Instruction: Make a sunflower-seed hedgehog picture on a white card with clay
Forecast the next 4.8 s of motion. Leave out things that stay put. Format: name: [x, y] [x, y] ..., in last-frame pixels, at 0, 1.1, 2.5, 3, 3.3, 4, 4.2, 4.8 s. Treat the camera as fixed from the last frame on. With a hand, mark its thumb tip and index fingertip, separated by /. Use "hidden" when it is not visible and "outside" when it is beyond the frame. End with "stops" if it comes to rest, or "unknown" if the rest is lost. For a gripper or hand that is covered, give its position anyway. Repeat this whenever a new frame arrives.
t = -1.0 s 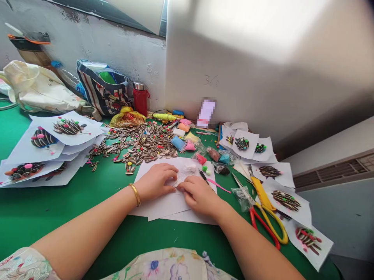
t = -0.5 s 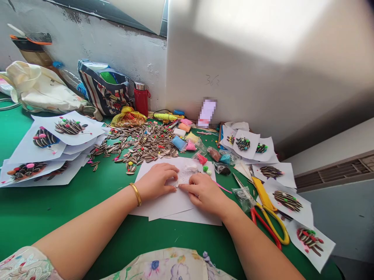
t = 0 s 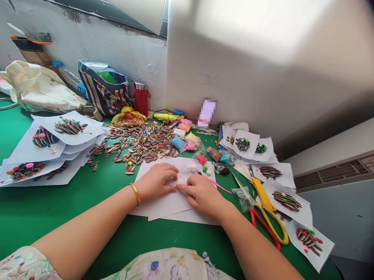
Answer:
left hand: [176, 189]/[176, 182] [175, 189]/[176, 182] [175, 191]/[180, 182] [175, 191]/[181, 182] [175, 191]/[180, 182] [177, 184]/[182, 175] [173, 183]/[181, 173] [170, 179]/[180, 173]

